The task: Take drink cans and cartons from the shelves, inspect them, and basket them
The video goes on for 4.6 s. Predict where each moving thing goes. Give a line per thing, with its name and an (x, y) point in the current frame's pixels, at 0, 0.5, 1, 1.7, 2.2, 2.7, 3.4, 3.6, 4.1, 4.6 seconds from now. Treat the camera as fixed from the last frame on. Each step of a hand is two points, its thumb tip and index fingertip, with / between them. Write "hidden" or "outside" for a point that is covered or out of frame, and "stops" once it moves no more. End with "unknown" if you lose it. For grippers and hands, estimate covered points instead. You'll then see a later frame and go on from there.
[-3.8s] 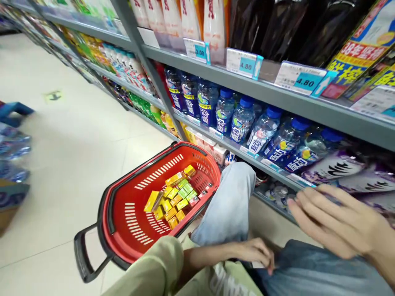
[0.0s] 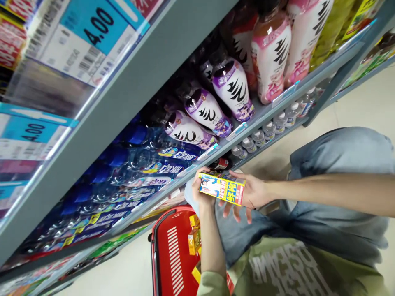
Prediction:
small yellow and blue coconut drink carton: (222, 189) (232, 191) (236, 195) (243, 176) (245, 176) (246, 177) (239, 177) (238, 178) stops
left hand: (196, 179)/(208, 172) (204, 171)/(225, 169) (204, 171)/(226, 176) (233, 173)/(228, 160) (236, 175)/(230, 160) (236, 175)/(230, 160) (240, 178)/(228, 160) (241, 179)/(227, 160) (238, 178)/(226, 160) (235, 176)/(225, 161)
right hand: (227, 175)/(225, 205) (229, 174)/(224, 193) (231, 176)/(229, 197) (244, 165)/(234, 175) (246, 163)/(236, 174) (246, 164)/(237, 173) (242, 163)/(232, 171) (239, 165)/(231, 171) (236, 168)/(231, 174) (235, 168)/(231, 175)

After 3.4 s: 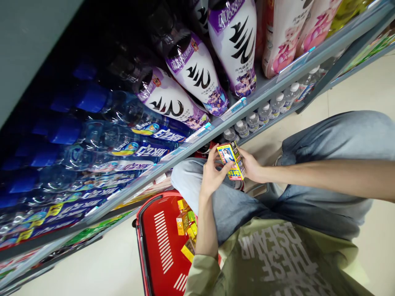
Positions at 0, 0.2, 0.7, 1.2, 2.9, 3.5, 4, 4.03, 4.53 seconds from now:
small yellow and blue coconut drink carton: (231, 162) (230, 163) (229, 164) (229, 165) (218, 171) (225, 175) (228, 177) stops
right hand: (235, 148)/(223, 155) (231, 149)/(222, 156) (228, 152)/(223, 159) (227, 153)/(223, 160) (223, 172)/(228, 170) (223, 183)/(219, 173) (221, 185)/(224, 176) (221, 184)/(224, 176) (221, 180)/(225, 177)

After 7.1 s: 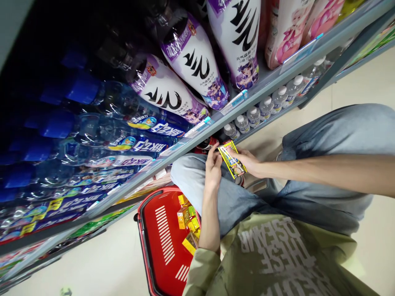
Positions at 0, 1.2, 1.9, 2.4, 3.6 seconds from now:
left hand: (224, 154)/(220, 144) (227, 155)/(226, 147) (231, 155)/(224, 148) (223, 154)/(220, 147) (234, 156)/(230, 149)
right hand: (225, 148)/(226, 153) (235, 145)/(227, 162) (237, 140)/(234, 157) (232, 140)/(223, 151) (227, 147)/(223, 153)

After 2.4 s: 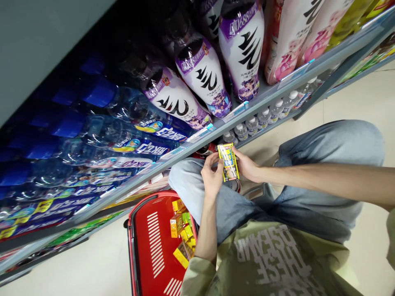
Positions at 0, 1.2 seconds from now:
left hand: (222, 159)/(219, 153) (233, 162)/(229, 155)
right hand: (232, 146)/(223, 157) (227, 153)/(222, 159)

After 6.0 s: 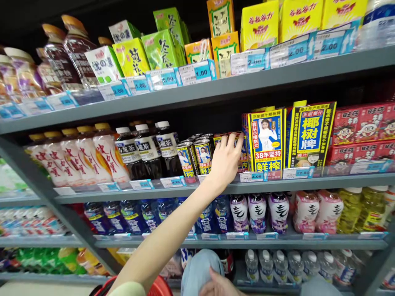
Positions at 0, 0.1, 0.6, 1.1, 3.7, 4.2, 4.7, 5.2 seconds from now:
small yellow and blue coconut drink carton: hidden hidden hidden hidden (231, 258) (244, 261) (248, 268) (259, 272)
left hand: (236, 155)/(244, 134) (237, 156)/(246, 138) outside/(134, 295) outside (218, 277)/(234, 265) (239, 289)/(241, 268) (243, 289)/(249, 277) (247, 281)/outside
right hand: (206, 262)/outside (210, 262)/outside outside outside (223, 266)/(221, 253) (233, 240)/(235, 239) (251, 222)/(234, 235) (255, 222)/(240, 238)

